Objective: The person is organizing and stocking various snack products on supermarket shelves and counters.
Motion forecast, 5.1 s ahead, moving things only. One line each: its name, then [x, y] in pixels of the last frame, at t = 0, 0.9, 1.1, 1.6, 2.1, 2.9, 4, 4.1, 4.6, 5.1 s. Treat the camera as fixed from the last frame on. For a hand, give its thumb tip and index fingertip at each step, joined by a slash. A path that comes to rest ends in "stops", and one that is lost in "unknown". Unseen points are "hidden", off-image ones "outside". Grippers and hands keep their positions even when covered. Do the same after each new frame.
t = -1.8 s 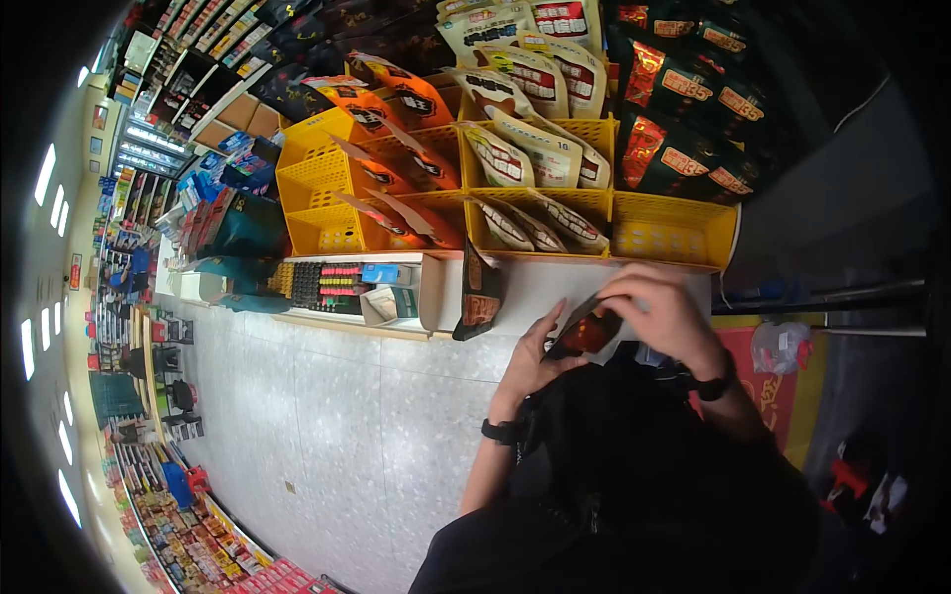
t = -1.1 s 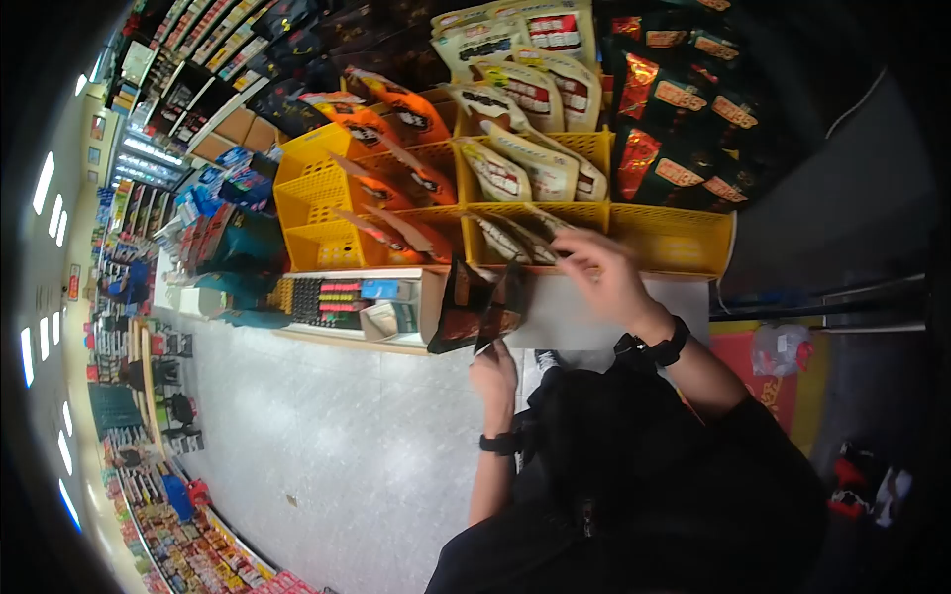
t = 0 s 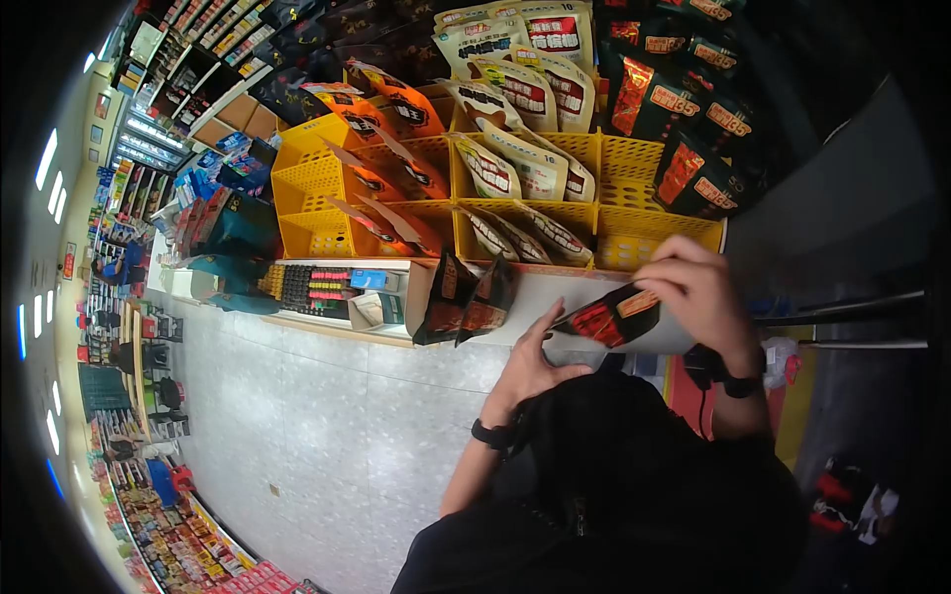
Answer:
dark green snack pouch with red label: [609, 316] [517, 308] [519, 310] [524, 310] [531, 306] stops
dark green snack pouch with red label: [701, 180] [696, 180] [683, 194] [633, 332] [558, 300] [582, 303] stops
dark green snack pouch with red label: [655, 99] [655, 99] [655, 99] [655, 99] [655, 99] [687, 112] [616, 307] [620, 306] [615, 302] [607, 301]
dark green snack pouch with red label: [722, 119] [722, 119] [722, 119] [722, 119] [722, 119] [722, 119] [722, 119] [722, 119] [710, 115] [672, 307]
left hand: [586, 366]/[563, 305] [523, 336]/[515, 369] [539, 340]/[538, 356] [575, 361]/[544, 322] [554, 357]/[547, 358] [589, 350]/[585, 334] [624, 340]/[606, 300] [622, 339]/[618, 296] [624, 334]/[630, 300] [618, 331]/[623, 303]
right hand: [633, 286]/[633, 277] [714, 182]/[728, 170] [724, 195]/[732, 192] [637, 310]/[640, 301] [579, 297]/[575, 281] [738, 126]/[725, 124] [671, 214]/[695, 190] [719, 162]/[752, 153] [742, 130]/[734, 134] [688, 274]/[677, 269]

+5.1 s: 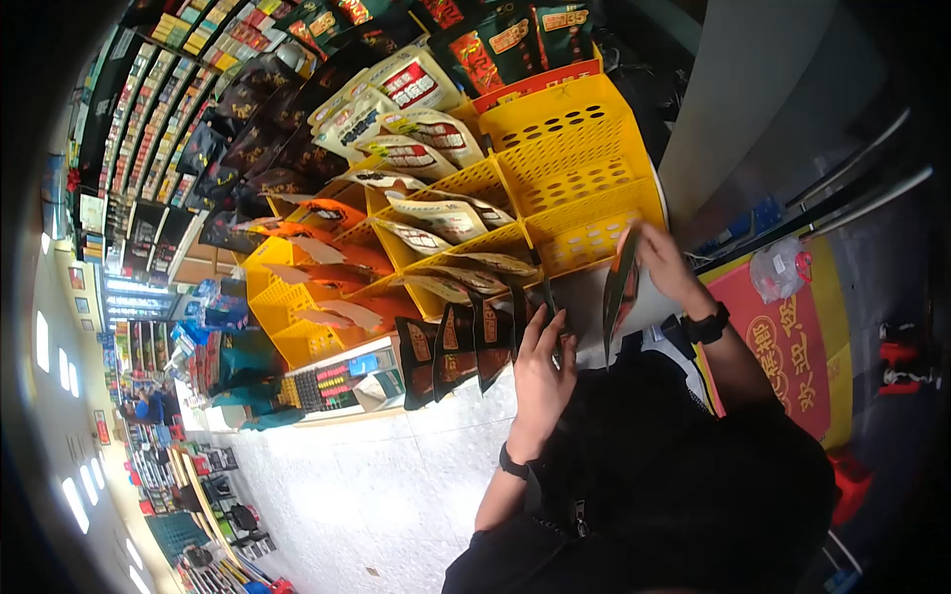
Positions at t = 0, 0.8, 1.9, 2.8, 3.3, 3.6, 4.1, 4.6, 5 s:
dark green snack pouch with red label: [551, 312] [562, 310] [557, 332] [557, 332] [557, 332] [538, 308] [584, 308] [560, 148] [519, 79]
dark green snack pouch with red label: [620, 290] [612, 307] [637, 206] [572, 81] [578, 76] stops
left hand: [569, 337]/[563, 310] [574, 355]/[557, 336] [593, 130]/[553, 80] [544, 69]/[547, 79] [540, 303]/[537, 315] [550, 334]/[542, 350] [566, 305]/[561, 301] [474, 164]/[474, 136] [431, 76]/[453, 75]
right hand: [626, 248]/[615, 248] [629, 279]/[627, 252] [659, 205]/[657, 193] [612, 96]/[624, 88] [575, 285]/[548, 243] [579, 311]/[549, 289] [615, 282]/[609, 277] [626, 136]/[628, 133] [574, 93]/[573, 83]

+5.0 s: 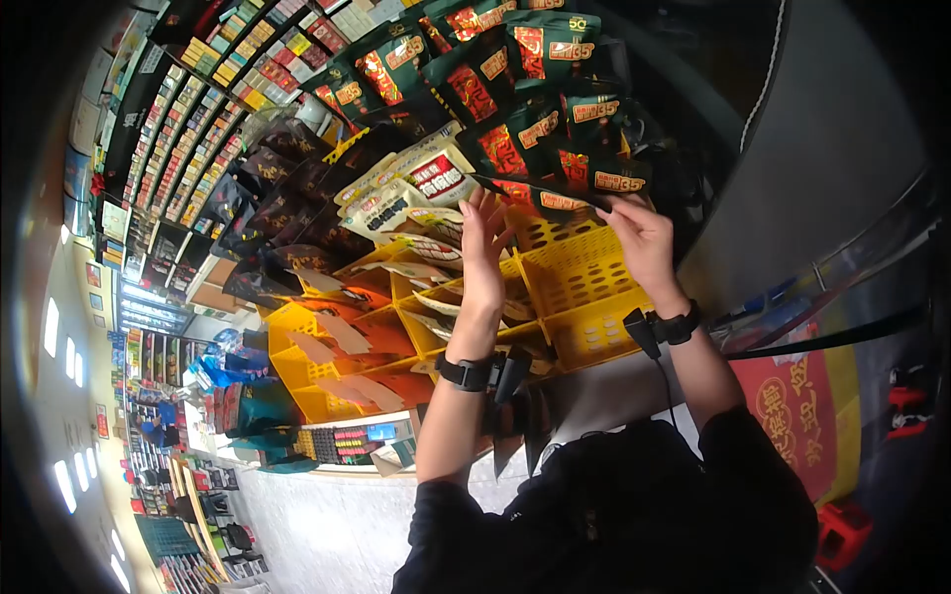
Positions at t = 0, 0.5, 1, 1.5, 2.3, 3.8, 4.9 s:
dark green snack pouch with red label: [505, 441] [505, 441] [505, 441] [505, 441] hidden [502, 446] [558, 303]
dark green snack pouch with red label: [535, 432] [535, 432] [535, 432] [534, 433] [643, 313] [631, 255] [631, 255]
dark green snack pouch with red label: [544, 196] [544, 221] [548, 212] stops
left hand: [457, 207]/[478, 188] [469, 217]/[487, 209] [493, 411]/[504, 412] [536, 450]/[532, 440] [557, 317]/[563, 279] [502, 487]/[473, 477] [494, 345]/[512, 294]
right hand: [598, 216]/[598, 204] [593, 227]/[593, 214] [578, 354]/[568, 335] [563, 417]/[541, 391] [665, 323]/[661, 309] [526, 436]/[515, 395] [605, 322]/[597, 302]

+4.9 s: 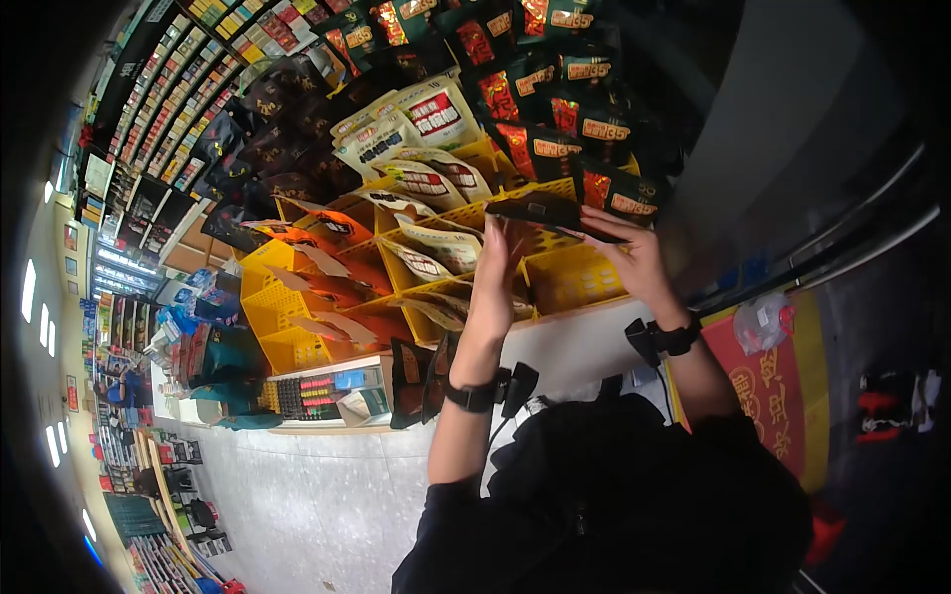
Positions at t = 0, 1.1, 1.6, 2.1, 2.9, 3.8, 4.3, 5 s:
dark green snack pouch with red label: [409, 382] [409, 382] [409, 382] [409, 382] [409, 382] [413, 384] [441, 403] [589, 322]
dark green snack pouch with red label: [441, 371] [441, 371] [483, 374] [559, 348] [615, 275] [619, 259] stops
left hand: [490, 225]/[503, 202] [455, 415]/[438, 419] [443, 425]/[443, 416] [510, 389]/[497, 361] [609, 283]/[577, 262] [421, 428]/[400, 422] [408, 428]/[406, 414] [549, 360]/[520, 303]
right hand: [591, 238]/[585, 218] [487, 373]/[480, 335] [482, 378]/[468, 337] [592, 341]/[570, 327] [658, 292]/[659, 272] [420, 365]/[399, 329] [437, 395]/[426, 366] [612, 338]/[611, 314]

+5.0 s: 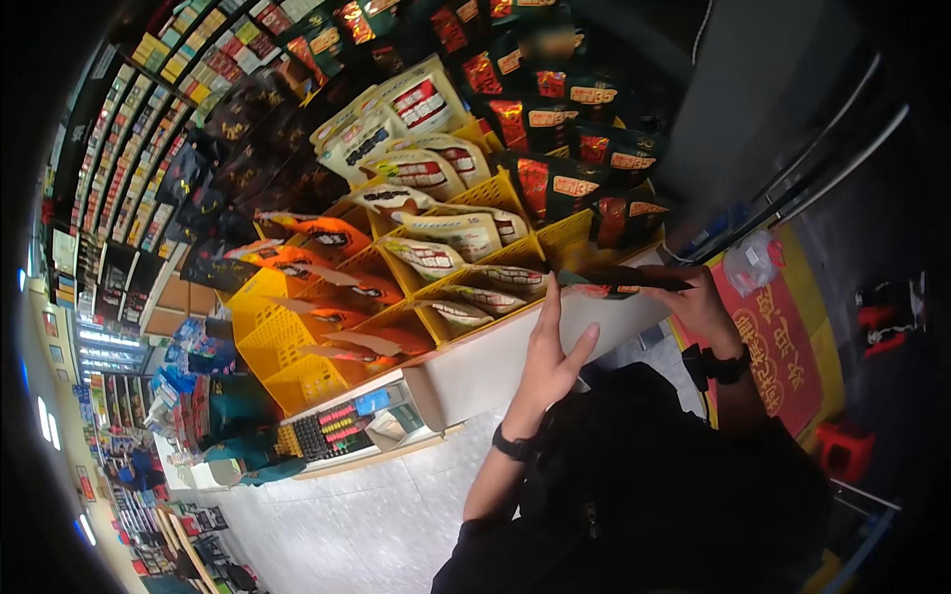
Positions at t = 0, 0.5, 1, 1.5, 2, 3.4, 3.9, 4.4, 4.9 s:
dark green snack pouch with red label: [612, 284] [578, 255] [579, 253] [579, 253] [579, 253] [579, 253] hidden hidden hidden
left hand: [594, 324]/[550, 275] [585, 250]/[537, 225] [589, 243]/[589, 239] [579, 237]/[579, 230] [551, 171]/[552, 159] [520, 381]/[518, 386] [384, 524]/[386, 521] [344, 539]/[351, 536] [276, 516]/[280, 509]
right hand: [644, 290]/[638, 266] [611, 256]/[607, 243] [656, 206]/[652, 196] [655, 172]/[659, 149] [641, 144]/[641, 143] [550, 283]/[549, 285] [380, 468]/[383, 462] [324, 501]/[324, 494] [278, 477]/[280, 468]

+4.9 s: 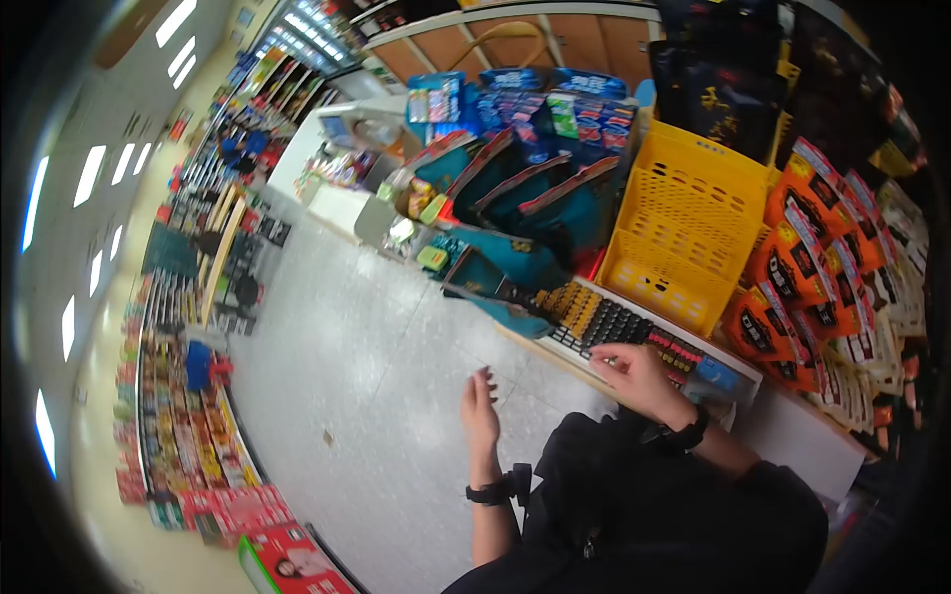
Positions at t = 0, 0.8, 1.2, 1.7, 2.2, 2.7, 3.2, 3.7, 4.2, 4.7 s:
large teal snack pouch: [505, 309] [522, 327] [647, 312] [716, 158] [716, 160] [729, 140] stops
large teal snack pouch: [513, 258] [513, 258] [513, 258] [513, 258] [513, 258] [513, 258] [526, 279] [693, 255] [674, 137] [662, 130]
left hand: [474, 374]/[477, 364] [481, 336]/[474, 310] [587, 300]/[587, 235] [680, 117]/[678, 110] [694, 125]/[699, 134] [496, 280]/[499, 276] [459, 294]/[453, 268] [615, 209]/[626, 183] [635, 115]/[642, 105] [649, 144]/[657, 141]
right hand: [586, 363]/[588, 350] [567, 346]/[577, 327] [700, 344]/[705, 329] [747, 219]/[776, 192] [731, 216]/[768, 200] [610, 289]/[620, 265] [571, 285]/[579, 280] [745, 275]/[749, 275] [722, 170]/[724, 161] [700, 168]/[703, 165]

